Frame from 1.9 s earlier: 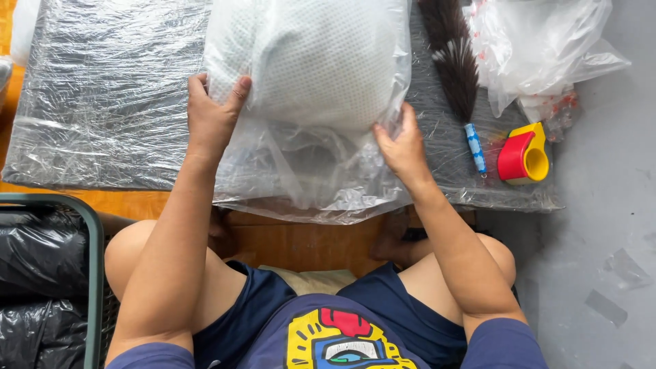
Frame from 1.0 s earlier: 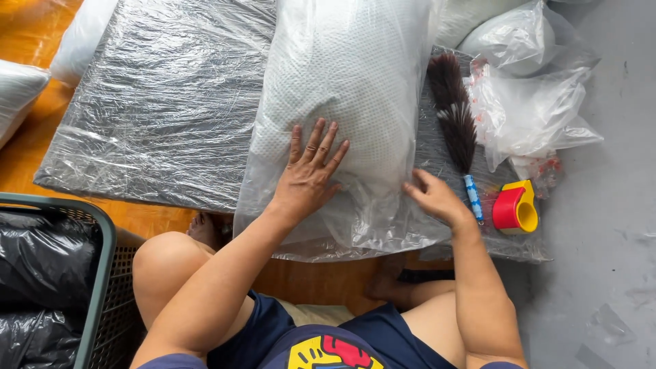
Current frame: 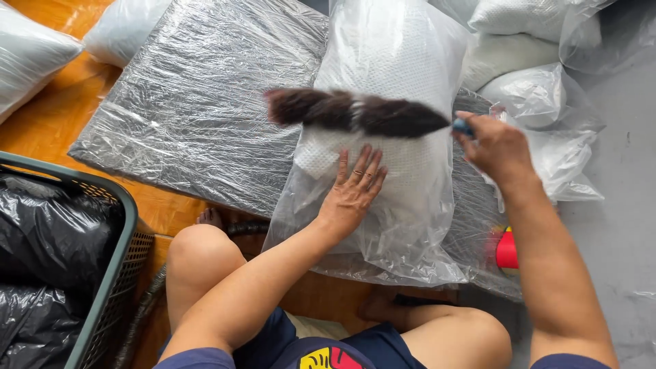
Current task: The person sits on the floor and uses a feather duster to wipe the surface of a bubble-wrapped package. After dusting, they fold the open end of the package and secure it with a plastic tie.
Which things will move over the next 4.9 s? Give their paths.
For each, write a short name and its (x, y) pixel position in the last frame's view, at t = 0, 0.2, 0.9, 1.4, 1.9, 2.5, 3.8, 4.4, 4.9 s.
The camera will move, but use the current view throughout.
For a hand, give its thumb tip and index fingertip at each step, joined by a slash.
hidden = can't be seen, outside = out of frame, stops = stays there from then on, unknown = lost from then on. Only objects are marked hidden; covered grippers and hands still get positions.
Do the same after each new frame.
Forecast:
white pillow in clear plastic bag: (381, 144) (381, 144) (381, 144) (381, 144) (381, 144) (381, 144) (380, 181) (378, 182) (397, 182)
feather duster with blue handle: (374, 116) (484, 38) (489, 90) (456, 112) (453, 146) (482, 174) (520, 190) stops
left hand: (362, 193)/(387, 169) (365, 192)/(388, 169) (370, 193)/(388, 169) (377, 205)/(386, 168) (375, 207)/(389, 168) (377, 206)/(391, 168) (391, 226)/(375, 210) (381, 281)/(376, 247) (387, 226)/(404, 222)
right hand: (458, 134)/(461, 124) (484, 74)/(498, 66) (491, 127)/(489, 133) (463, 184)/(460, 181) (456, 195)/(458, 198) (468, 206)/(468, 214) (412, 237)/(417, 236) (445, 235)/(449, 237) (483, 266)/(494, 266)

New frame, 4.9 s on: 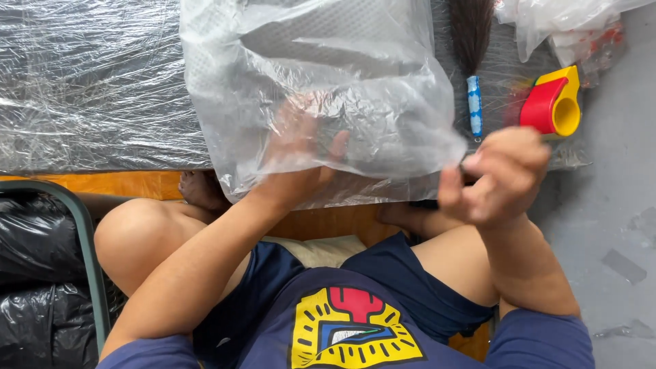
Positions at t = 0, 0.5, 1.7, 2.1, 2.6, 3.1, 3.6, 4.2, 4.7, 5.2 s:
white pillow in clear plastic bag: (313, 82) (322, 74) (316, 77) (317, 73) (316, 69) (309, 61) (318, 50) (320, 58) stops
left hand: (337, 141)/(342, 136) (323, 130)/(334, 102) (350, 134)/(360, 118) (360, 125)/(353, 130) (348, 131)/(361, 106) (361, 121)/(350, 115) (359, 132)/(381, 117) (344, 115)/(348, 105) (380, 132)/(373, 115) (389, 133)/(378, 127)
right hand: (454, 168)/(467, 166) (381, 128)/(384, 127) (383, 134)/(384, 124) (408, 121)/(404, 119) (388, 145)/(398, 144) (371, 151)/(388, 129) (378, 154)/(386, 160) (384, 156)/(390, 153) (412, 123)/(414, 121) (396, 131)/(410, 121)

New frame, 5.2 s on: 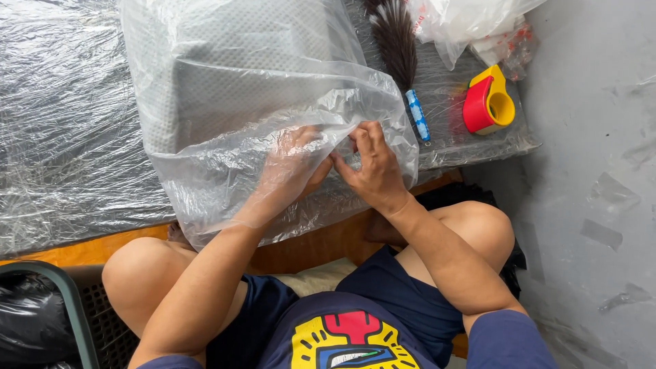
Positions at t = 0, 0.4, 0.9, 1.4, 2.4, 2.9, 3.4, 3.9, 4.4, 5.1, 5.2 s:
white pillow in clear plastic bag: (256, 103) (254, 112) (256, 111) (255, 111) (252, 111) (253, 112) (251, 111) (251, 110) (253, 115) stops
vacuum hose with grey nozzle: hidden hidden hidden (347, 226) (343, 182) (348, 173) (344, 171) (344, 170) stops
left hand: (337, 152)/(326, 149) (323, 156)/(319, 146) (322, 158)/(323, 142) (324, 166)/(326, 139) (326, 163)/(325, 145) (329, 162)/(325, 145) (335, 161)/(331, 149) (333, 157)/(328, 150) (341, 167)/(330, 160) (341, 166)/(339, 169) (341, 170)/(340, 174)
right hand: (340, 150)/(349, 138) (396, 144)/(396, 142) (358, 201)/(370, 203) (351, 243)/(349, 215) (349, 196)/(347, 173) (352, 188)/(352, 160) (346, 180)/(350, 143) (347, 177)/(347, 153) (352, 173)/(358, 156) (346, 171)/(352, 148) (347, 169)/(354, 150)

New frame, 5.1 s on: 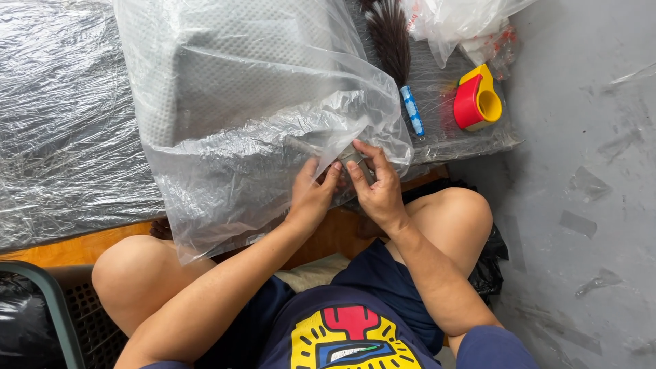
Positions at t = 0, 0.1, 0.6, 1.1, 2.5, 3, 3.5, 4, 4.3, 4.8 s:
white pillow in clear plastic bag: (256, 108) (256, 108) (254, 108) (254, 107) (254, 105) (255, 103) (254, 101) (257, 99) (253, 100) (246, 92)
vacuum hose with grey nozzle: (351, 160) (351, 160) (349, 167) (352, 170) (353, 175) (352, 180) (349, 184) (353, 187) (351, 192) (351, 182)
left hand: (343, 158)/(340, 162) (344, 162)/(342, 167) (364, 173)/(345, 158) (354, 173)/(345, 148) (355, 160)/(349, 159) (350, 154)/(348, 158) (346, 154)/(354, 151) (342, 152)/(342, 152) (331, 164)/(338, 149) (346, 172)/(334, 147)
right hand: (349, 163)/(355, 140) (350, 161)/(357, 142) (351, 155)/(363, 146) (359, 143)/(366, 146) (351, 149)/(357, 141) (353, 150)/(356, 144) (350, 153)/(354, 146) (393, 152)/(381, 144) (400, 201)/(390, 212) (395, 99)/(392, 110)

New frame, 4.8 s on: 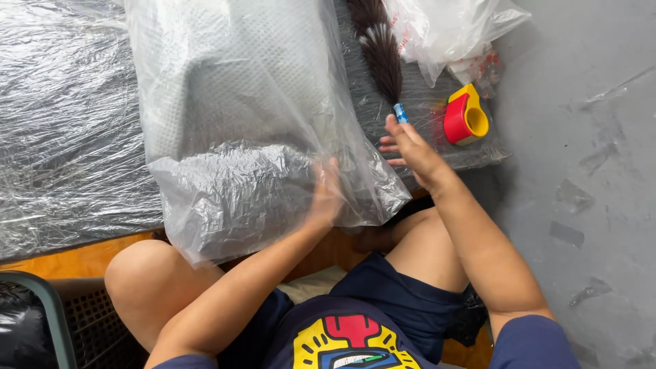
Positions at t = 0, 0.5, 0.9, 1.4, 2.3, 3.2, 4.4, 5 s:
white pillow in clear plastic bag: (251, 108) (258, 104) (257, 107) (266, 115) (263, 119) (266, 109) (260, 86) (245, 55)
vacuum hose with grey nozzle: (351, 195) (354, 194) (362, 195) (367, 197) (359, 202) (351, 213) (341, 221) (329, 222)
left hand: (345, 185)/(334, 161) (346, 184)/(354, 166) (346, 193)/(343, 180) (390, 251)/(372, 246) (335, 214)/(337, 203) (251, 174)/(239, 168) (275, 173)/(251, 165) (288, 183)/(283, 180)
right hand: (393, 115)/(390, 126) (333, 134)/(330, 148) (324, 149)/(326, 152) (329, 154)/(326, 151) (318, 165)/(319, 157) (314, 158)/(315, 154) (302, 166)/(301, 153) (278, 172)/(279, 155)

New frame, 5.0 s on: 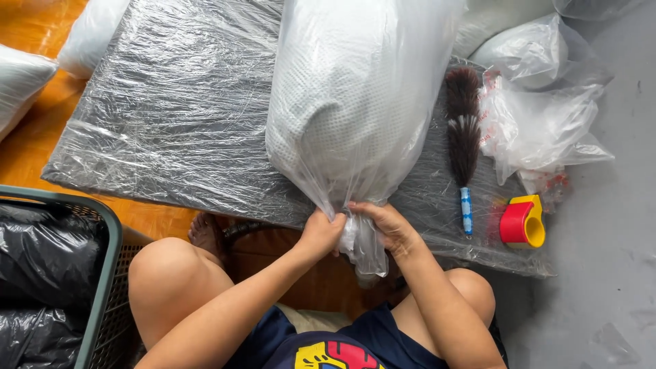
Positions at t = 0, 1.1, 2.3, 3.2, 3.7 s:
white pillow in clear plastic bag: (357, 105) (357, 93) (360, 112) (339, 133) (304, 207)
vacuum hose with grey nozzle: (369, 269) (366, 268) (371, 263) (361, 280) (336, 303)
left hand: (351, 220)/(343, 215) (337, 223)/(329, 216) (320, 160)/(283, 146) (180, 245)/(182, 257) outside
right hand: (343, 207)/(344, 191) (328, 206)/(332, 194) (335, 212)/(331, 206) (345, 206)/(357, 211) (327, 227)/(341, 234)

